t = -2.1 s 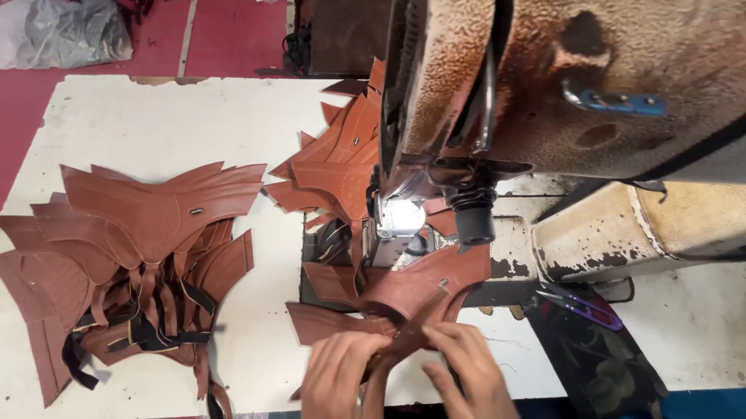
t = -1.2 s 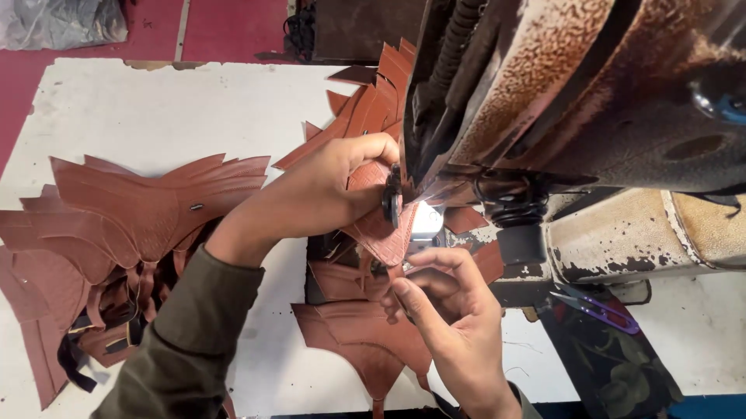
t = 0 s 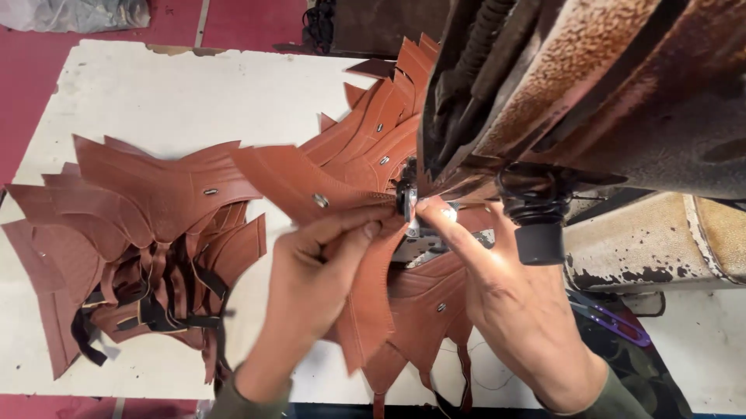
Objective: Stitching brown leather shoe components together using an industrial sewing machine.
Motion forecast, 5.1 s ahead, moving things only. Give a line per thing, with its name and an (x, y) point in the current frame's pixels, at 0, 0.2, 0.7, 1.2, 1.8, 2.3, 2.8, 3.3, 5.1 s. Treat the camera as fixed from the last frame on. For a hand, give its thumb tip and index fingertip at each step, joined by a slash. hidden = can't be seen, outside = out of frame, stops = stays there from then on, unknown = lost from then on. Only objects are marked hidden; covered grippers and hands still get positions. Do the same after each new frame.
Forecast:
brown leather shoe upper: (356, 227) (363, 237) (401, 261) (416, 232) (392, 233) (420, 219) (413, 208) (402, 217) (355, 148)
left hand: (371, 233)/(388, 213) (381, 248)/(386, 228) (388, 236)/(388, 196) (385, 214)/(398, 198) (377, 233)/(386, 204) (399, 232)/(394, 191) (370, 180)/(375, 149) (388, 236)/(396, 213) (397, 245)/(376, 236)
right hand: (482, 263)/(432, 201) (440, 279)/(430, 228) (425, 313)/(441, 251) (442, 277)/(454, 202) (446, 260)/(465, 224) (437, 271)/(445, 217) (460, 247)/(455, 199) (505, 229)/(505, 220) (593, 367)/(583, 360)

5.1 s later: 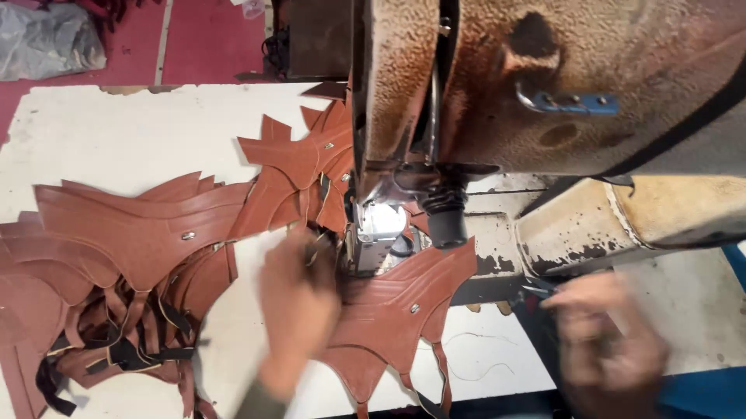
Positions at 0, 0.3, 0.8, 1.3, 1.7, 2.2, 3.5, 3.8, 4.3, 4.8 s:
brown leather shoe upper: (390, 317) (396, 341) (434, 375) (328, 215) (328, 222) (315, 211) (298, 253) (301, 267) (332, 266) (328, 229)
purple thread snips: (548, 293) (562, 306) stops
left hand: (338, 258)/(317, 251) (372, 356)/(360, 335) (410, 406)/(393, 390) (310, 219)/(277, 155) (322, 206)/(333, 189) (324, 196)/(333, 187) (307, 263)/(310, 245) (298, 288)/(295, 258) (297, 240)/(308, 218) (295, 216)/(306, 202)
right hand: (522, 351)/(516, 346) (420, 338)/(441, 298) (440, 366)/(446, 338) (376, 251)/(383, 217) (349, 281)/(360, 255) (344, 279)/(347, 253) (380, 262)/(350, 224) (359, 303)/(357, 260) (338, 306)/(350, 242) (361, 251)/(355, 216)

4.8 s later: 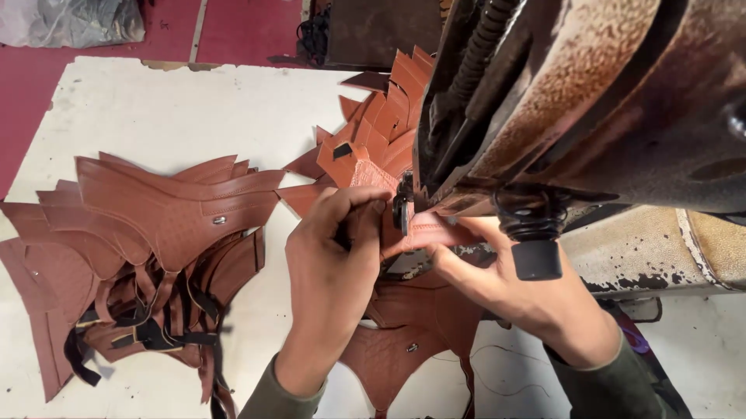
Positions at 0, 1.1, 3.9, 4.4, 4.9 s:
brown leather shoe upper: (399, 230) (414, 236) (372, 184) stops
brown leather shoe upper: (425, 305) (425, 305) (425, 305) (425, 305) (468, 298)
left hand: (370, 214)/(384, 199) (390, 220)/(395, 191) (368, 222)/(361, 169) (259, 276)/(224, 223) (522, 412)/(501, 349)
right hand: (438, 260)/(432, 219) (428, 274)/(440, 219) unknown

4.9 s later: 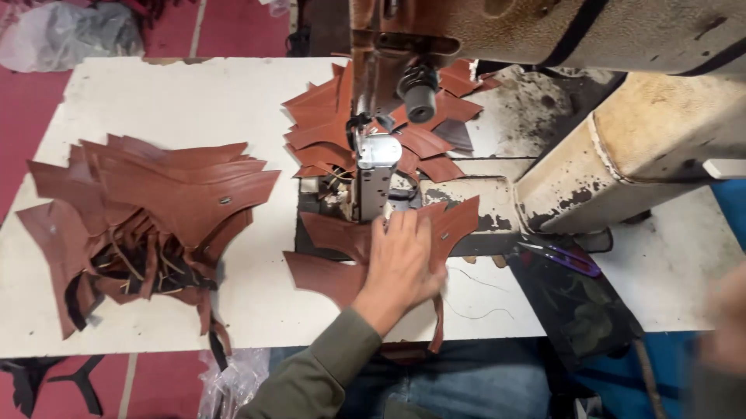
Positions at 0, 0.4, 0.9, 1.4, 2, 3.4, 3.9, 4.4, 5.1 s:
brown leather shoe upper: (434, 236) (411, 242) (374, 272) (344, 147) (340, 144) (307, 163) (338, 174) (346, 157) (332, 161)
left hand: (443, 268)/(423, 219) (417, 271)/(398, 231) (344, 277)/(336, 253) (327, 118)/(329, 83) (332, 118)/(337, 109) (311, 152)/(321, 143) (309, 131)/(303, 102) (312, 127)/(321, 114) (312, 147)/(323, 131)
right hand: (648, 219)/(644, 205) (451, 271)/(466, 242) (415, 303)/(423, 275) (364, 164)/(382, 130) (343, 179)/(352, 162) (368, 159)/(338, 124) (367, 196)/(362, 166) (343, 176)/(352, 121) (365, 154)/(375, 127)

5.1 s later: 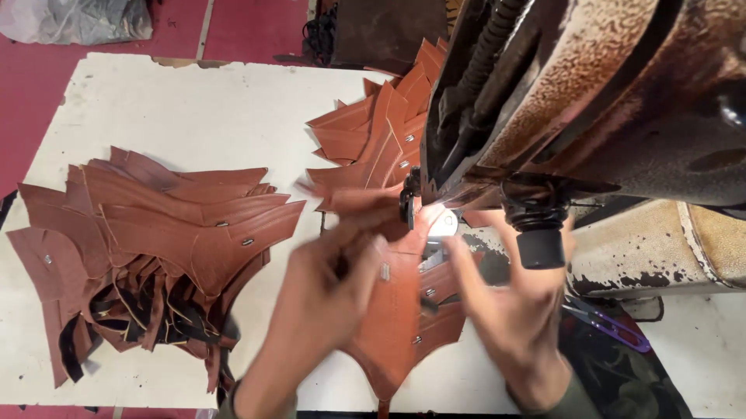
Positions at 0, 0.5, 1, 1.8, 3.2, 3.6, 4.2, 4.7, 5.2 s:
brown leather shoe upper: (394, 250) (411, 234) (411, 230) (398, 204) (364, 110) (360, 158) (360, 158) hidden hidden
brown leather shoe upper: (425, 332) (425, 332) (425, 332) (425, 332) (425, 332) (425, 332) (377, 288) (388, 214) (382, 200)
left hand: (376, 245)/(388, 218) (399, 247)/(396, 205) (391, 180)/(383, 166) (400, 222)/(410, 204) (359, 107)/(349, 124) (393, 247)/(372, 243) (377, 305)/(346, 275) (390, 201)/(403, 180) (392, 183)/(403, 173)
right hand: (445, 255)/(464, 223) (430, 290)/(440, 235) (427, 272)/(439, 216) (529, 312)/(534, 277) unknown

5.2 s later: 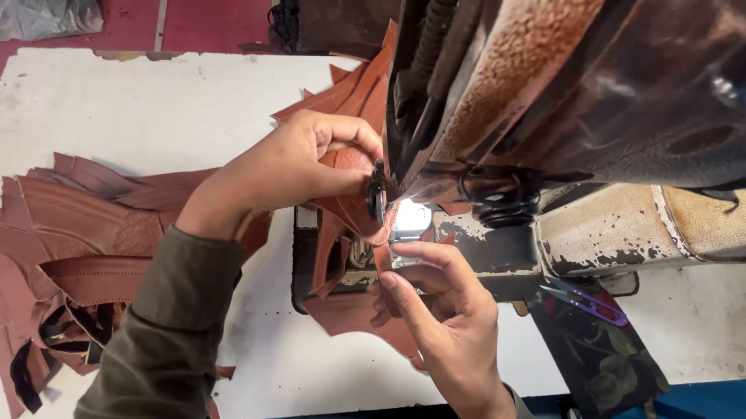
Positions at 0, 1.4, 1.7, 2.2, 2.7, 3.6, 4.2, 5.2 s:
brown leather shoe upper: (356, 204) (372, 273) (373, 265) (384, 234) (366, 229) (393, 229) (378, 222) (360, 186)
left hand: (369, 183)/(380, 171) (336, 278)/(330, 240) (354, 242)/(353, 209) (343, 213)/(362, 197) (348, 231)/(358, 205) (356, 218)/(361, 190) (357, 233)/(369, 214) (356, 241)/(349, 222)
right hand: (390, 283)/(394, 250) (412, 317)/(411, 271) (380, 325)/(407, 253) (410, 266)/(418, 199) (414, 251)/(435, 220) (418, 265)/(418, 210) (467, 211)/(459, 195) (608, 304)/(609, 286)

